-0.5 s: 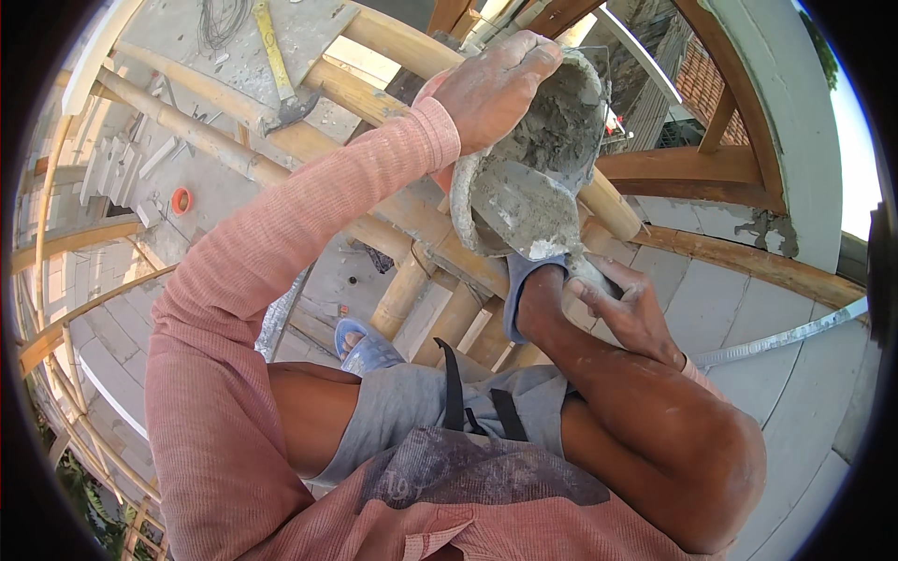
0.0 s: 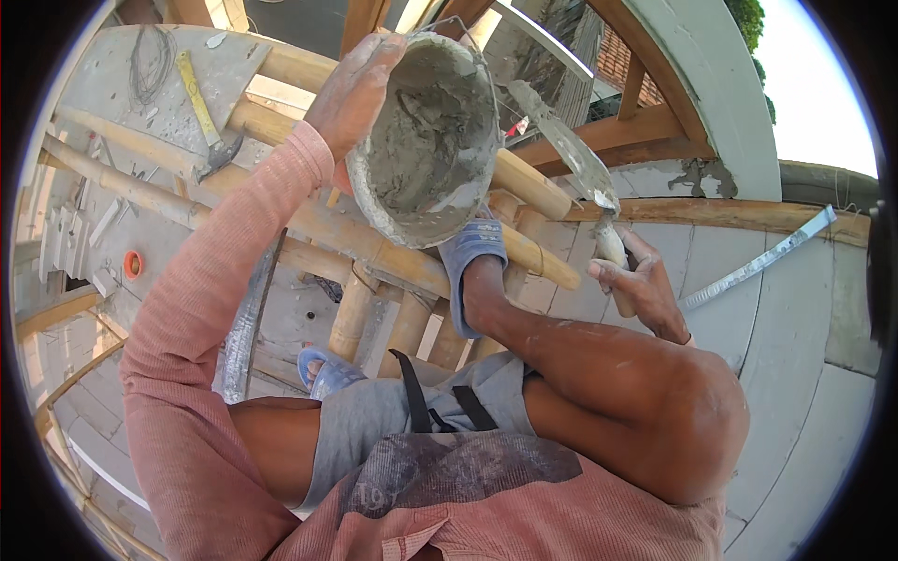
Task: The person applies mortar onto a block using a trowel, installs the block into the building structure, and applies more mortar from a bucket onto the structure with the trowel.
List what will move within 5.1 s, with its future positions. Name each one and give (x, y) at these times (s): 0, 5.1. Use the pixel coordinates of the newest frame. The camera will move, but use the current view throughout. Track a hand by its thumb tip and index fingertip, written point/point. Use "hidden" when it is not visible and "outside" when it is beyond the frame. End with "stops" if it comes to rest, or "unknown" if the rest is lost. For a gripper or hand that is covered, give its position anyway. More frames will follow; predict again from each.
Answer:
wooden-handled trowel: (586, 189) (753, 210)
right hand: (589, 261)/(592, 238) (754, 225)/(764, 215)

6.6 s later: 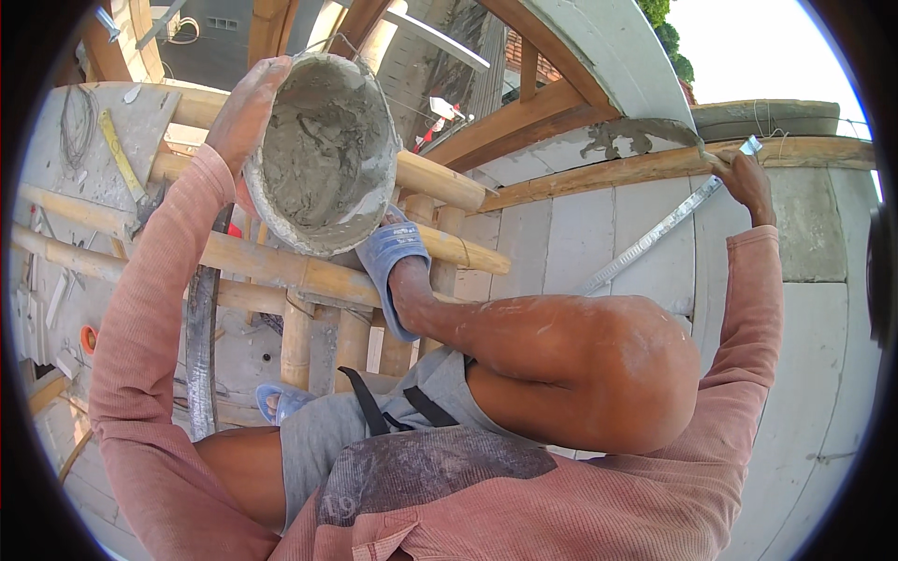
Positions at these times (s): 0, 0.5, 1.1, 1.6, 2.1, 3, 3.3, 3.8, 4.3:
orange mortar bucket: (321, 153) (321, 155) (320, 154) (320, 151) (303, 148) (277, 150) (274, 153) (271, 149) (299, 161)
wooden-handled trowel: (690, 143) (687, 127) (684, 143) (685, 119) (443, 202) (367, 182) (390, 199) (497, 180) (327, 49)
left hand: (282, 60)/(300, 65) (287, 61)/(298, 65) (283, 60)/(298, 66) (284, 58)/(299, 64) (260, 61)/(269, 65) (197, 102)/(214, 102) (194, 106)/(211, 103) (203, 100)/(213, 97) (245, 80)/(254, 81)
right hand: (711, 162)/(716, 161) (708, 136)/(713, 134) (706, 172)/(709, 149) (703, 154)/(709, 133) (500, 211)/(485, 237) (406, 229)/(416, 194) (427, 245)/(431, 217) (544, 243)/(546, 213) (409, 59)/(402, 17)

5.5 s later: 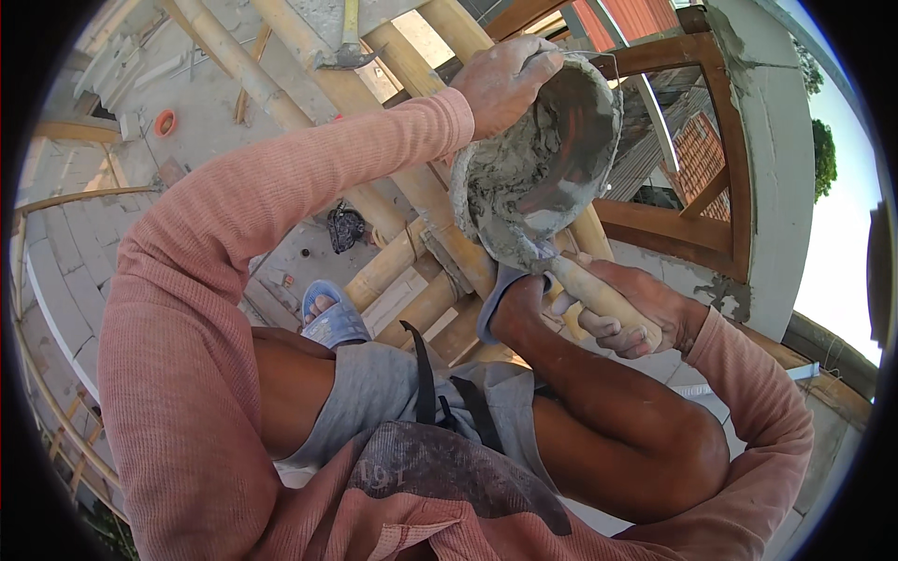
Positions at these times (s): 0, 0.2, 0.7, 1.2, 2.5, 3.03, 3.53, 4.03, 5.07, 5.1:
orange mortar bucket: (536, 161) (523, 137) (517, 134) (531, 136) (557, 165) (551, 155) (539, 142) (517, 121) (500, 109) (502, 112)
wooden-handled trowel: (536, 255) (527, 235) (587, 113) (629, 126) (608, 164) (621, 146) (605, 161) (588, 152) (561, 181) (560, 184)
left hand: (558, 58)/(548, 55) (510, 37)/(506, 44) (461, 32)/(484, 47) (508, 30)/(502, 44) (595, 92)/(582, 83) (589, 79)/(567, 73) (570, 57)/(552, 56) (518, 29)/(504, 34) (470, 18)/(467, 27) (470, 18)/(465, 27)
right hand: (587, 253)/(560, 309) (565, 222)/(531, 279) (653, 105)/(635, 97) (652, 202)/(659, 189) (629, 208)/(638, 198) (653, 201)/(659, 177) (637, 227)/(636, 181) (621, 236)/(627, 190) (602, 218)/(568, 249) (602, 221)/(571, 254)

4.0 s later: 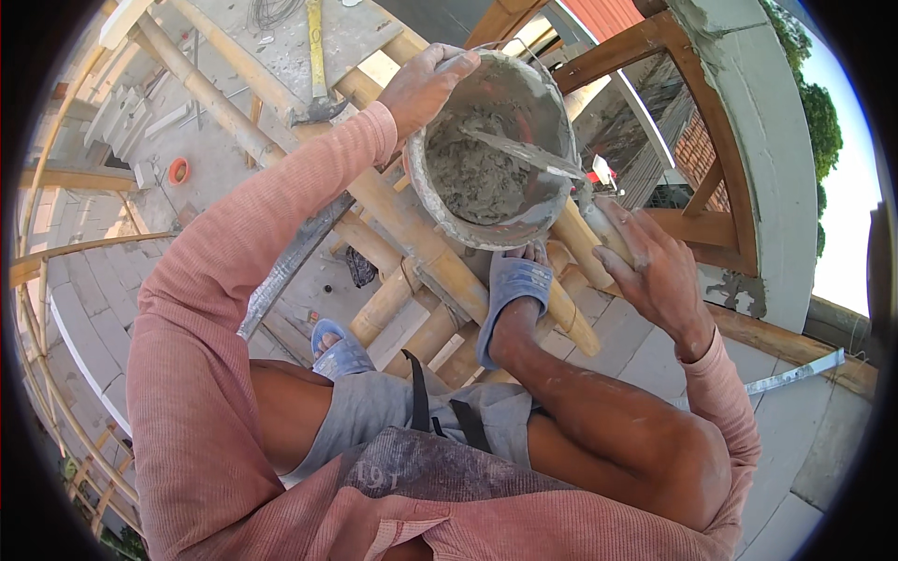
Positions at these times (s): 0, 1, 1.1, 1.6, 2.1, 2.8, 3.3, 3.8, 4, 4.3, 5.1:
orange mortar bucket: (490, 150) (477, 139) (478, 141) (478, 141) (477, 145) (458, 160) (405, 69) outside outside outside outside
wooden-handled trowel: (561, 171) (543, 203) (542, 207) (646, 241) (638, 162) (558, 205) (564, 73) outside outside outside outside
left hand: (473, 58)/(468, 64) (430, 55)/(434, 62) (429, 55)/(433, 62) (437, 56)/(437, 67) (446, 63)/(452, 76) (400, 147)/(411, 164) (336, 106)/(339, 108) outside outside outside (252, 222)/(244, 203)
right hand: (605, 253)/(607, 204) (586, 236)/(556, 272) (587, 240)/(560, 276) (657, 284)/(643, 293) (724, 203)/(695, 159) (642, 239)/(622, 195) (647, 163)/(635, 110) outside (563, 108)/(565, 80) (560, 144)/(558, 122) (506, 263)/(512, 237)

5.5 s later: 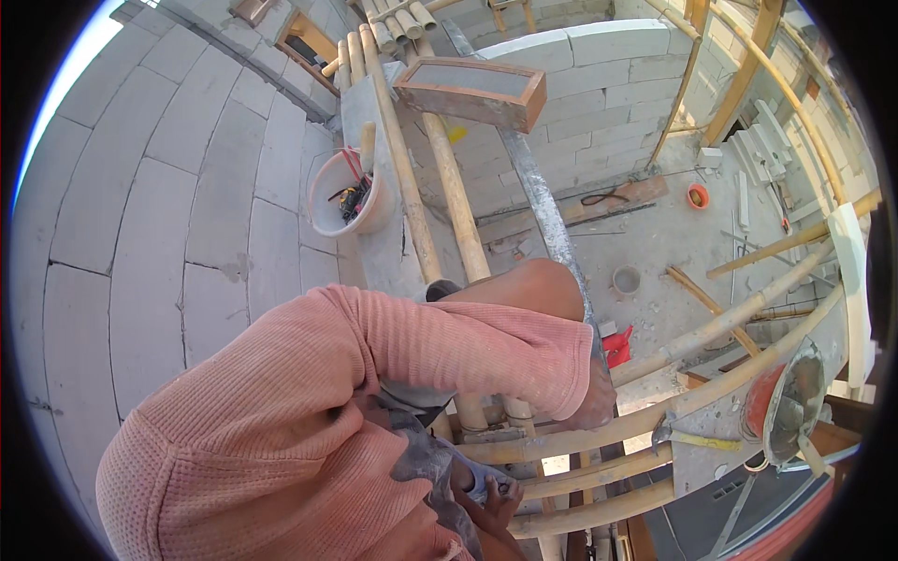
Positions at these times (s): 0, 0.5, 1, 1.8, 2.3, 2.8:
left hand: (579, 422)/(584, 407) (574, 388)/(605, 367) (134, 399)/(222, 432) unknown
right hand: (488, 477)/(505, 480) outside outside (546, 539)/(556, 532) (359, 165)/(413, 198) (305, 28)/(347, 50)

